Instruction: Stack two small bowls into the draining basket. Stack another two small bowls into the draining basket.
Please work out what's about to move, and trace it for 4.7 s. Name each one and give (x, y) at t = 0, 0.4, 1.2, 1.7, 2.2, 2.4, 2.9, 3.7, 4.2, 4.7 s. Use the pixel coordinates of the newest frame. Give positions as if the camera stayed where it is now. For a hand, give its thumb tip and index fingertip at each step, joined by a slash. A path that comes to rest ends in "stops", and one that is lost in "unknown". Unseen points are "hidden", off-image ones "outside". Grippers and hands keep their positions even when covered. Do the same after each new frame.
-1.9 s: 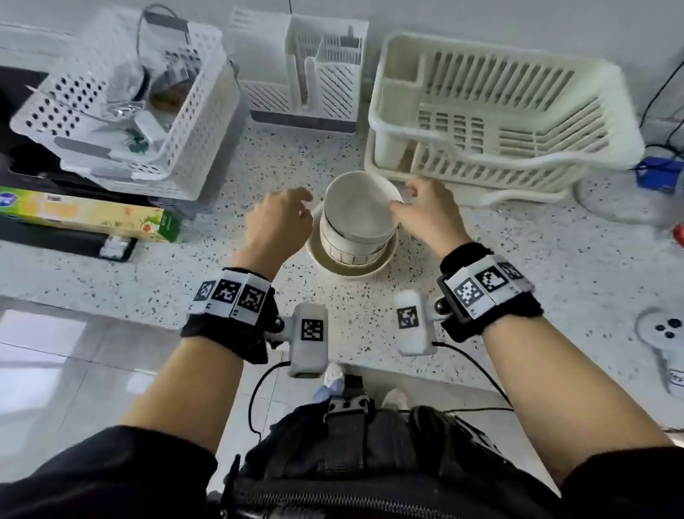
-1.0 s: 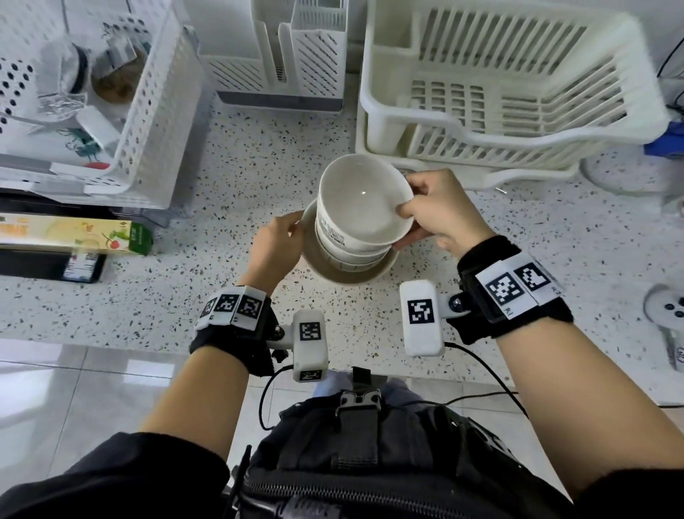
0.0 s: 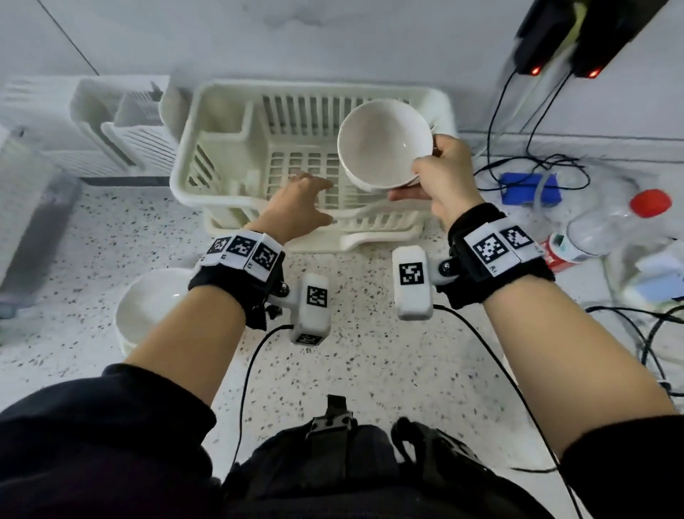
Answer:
small white bowl: (385, 146) (376, 146) (369, 146) (380, 143) (374, 156) stops
small white bowl: (155, 305) (155, 305) (155, 305) (155, 305) (155, 305) (155, 305) (155, 305) (169, 306) (236, 241) (396, 139)
left hand: (329, 219)/(329, 182) (342, 233)/(344, 199) (340, 233)/(348, 202) (339, 232)/(347, 201) (331, 221)/(340, 197) (300, 233)/(308, 206) (142, 315)/(153, 280) (119, 350)/(122, 317) (159, 263)/(165, 230) (337, 219)/(339, 179)
right hand: (414, 171)/(411, 144) (398, 157)/(407, 142) (370, 180)/(357, 180) (378, 176)/(378, 171) (365, 152)/(351, 140) (337, 154)/(330, 140) (213, 304)/(214, 275) (195, 305)/(202, 281) (278, 258)/(266, 227) (432, 168)/(425, 133)

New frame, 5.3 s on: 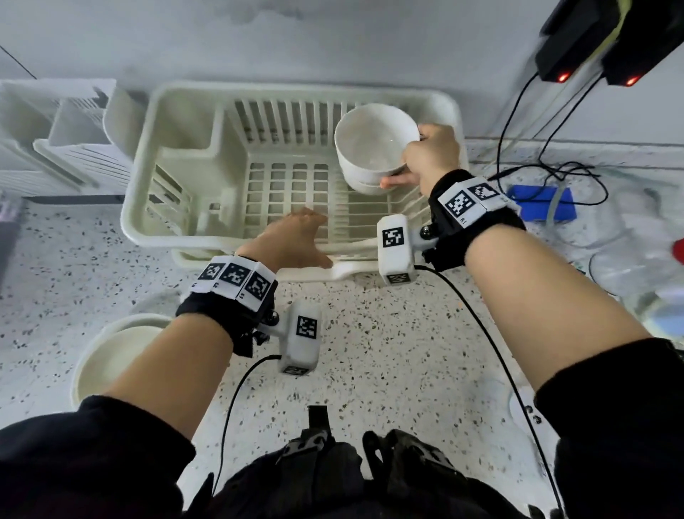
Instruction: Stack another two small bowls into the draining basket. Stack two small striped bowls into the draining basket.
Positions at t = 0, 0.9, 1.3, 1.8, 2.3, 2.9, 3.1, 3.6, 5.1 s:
small white bowl: (376, 143) (377, 146) (377, 146) (365, 164) stops
small striped bowl: (118, 362) (118, 362) (118, 362) (118, 362) (118, 362) (133, 373) (135, 369) (128, 376) (402, 131)
left hand: (333, 264)/(329, 216) (326, 263)/(333, 222) (324, 260)/(333, 221) (305, 279)/(305, 235) (140, 375)/(142, 331) (83, 429)/(92, 387) (84, 429)/(90, 387) (86, 429)/(91, 384) (337, 261)/(339, 215)
right hand: (409, 158)/(400, 138) (406, 164)/(400, 148) (407, 168)/(407, 151) (399, 212)/(388, 195) (210, 349)/(207, 334) (158, 385)/(169, 338) (163, 383)/(176, 335) (147, 376)/(159, 332) (438, 167)/(441, 121)

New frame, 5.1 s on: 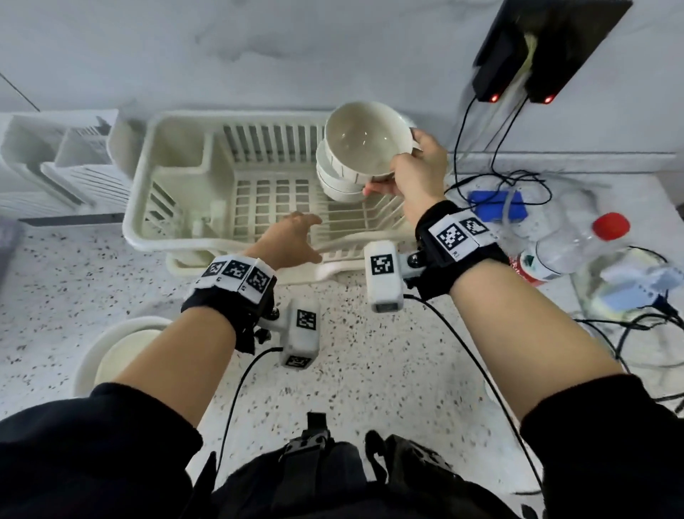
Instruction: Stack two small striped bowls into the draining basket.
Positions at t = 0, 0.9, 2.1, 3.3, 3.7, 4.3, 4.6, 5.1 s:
small striped bowl: (368, 142) (352, 150) (341, 165) stops
small striped bowl: (126, 355) (126, 355) (126, 355) (149, 372) (149, 370) (206, 300) (297, 256) (354, 195)
left hand: (320, 259)/(320, 219) (309, 260)/(323, 226) (213, 332)/(212, 289) (85, 410)/(94, 374) (81, 410)/(83, 368) (146, 356)/(146, 313) (257, 313)/(260, 272) (317, 264)/(316, 227)
right hand: (400, 171)/(399, 133) (384, 167)/(379, 140) (250, 282)/(246, 277) (156, 364)/(161, 333) (163, 373)/(162, 339) (241, 333)/(228, 292) (332, 292)/(327, 249) (395, 226)/(381, 201)

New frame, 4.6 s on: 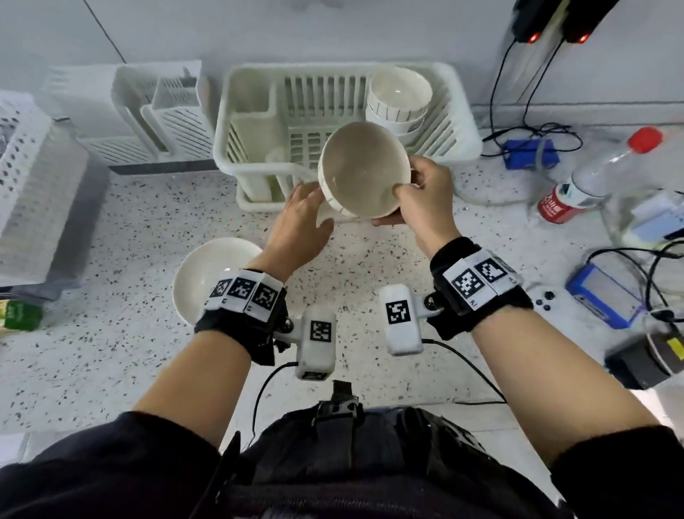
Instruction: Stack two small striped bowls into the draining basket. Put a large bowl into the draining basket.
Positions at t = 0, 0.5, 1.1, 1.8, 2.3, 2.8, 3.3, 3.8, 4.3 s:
small striped bowl: (364, 170) (410, 121) (406, 76) (403, 88) stops
large white bowl: (216, 278) (216, 278) (216, 278) (216, 278) (216, 278) (216, 278) (216, 278) (216, 278) (230, 279)
left hand: (330, 221)/(331, 188) (373, 191)/(370, 160) (370, 194)/(369, 160) (367, 193)/(374, 162) (367, 192)/(374, 162) (364, 190)/(371, 161) (348, 210)/(347, 180) (187, 275)/(192, 242) (179, 345)/(180, 313)
right hand: (398, 193)/(392, 160) (448, 142)/(436, 120) (431, 96)/(422, 84) (430, 102)/(421, 89) (428, 101)/(428, 88) (431, 87)/(428, 94) (403, 126)/(394, 132) (259, 262)/(272, 242) (267, 292)/(272, 263)

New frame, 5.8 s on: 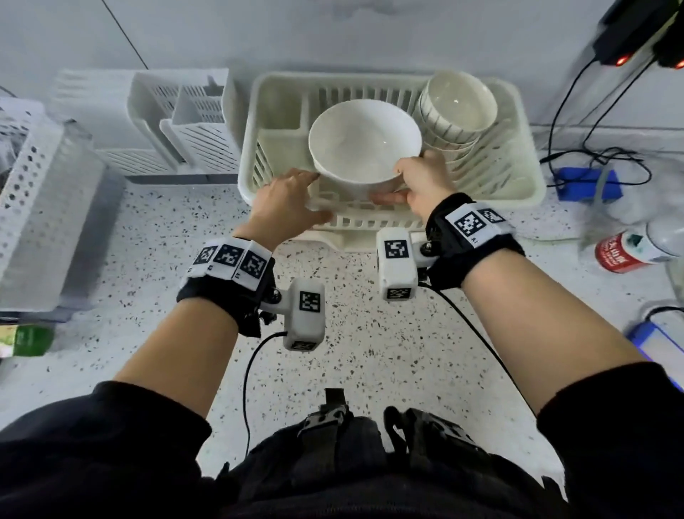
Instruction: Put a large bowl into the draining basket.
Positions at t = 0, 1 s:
right hand: (399, 176)/(397, 153) (378, 173)/(382, 161)

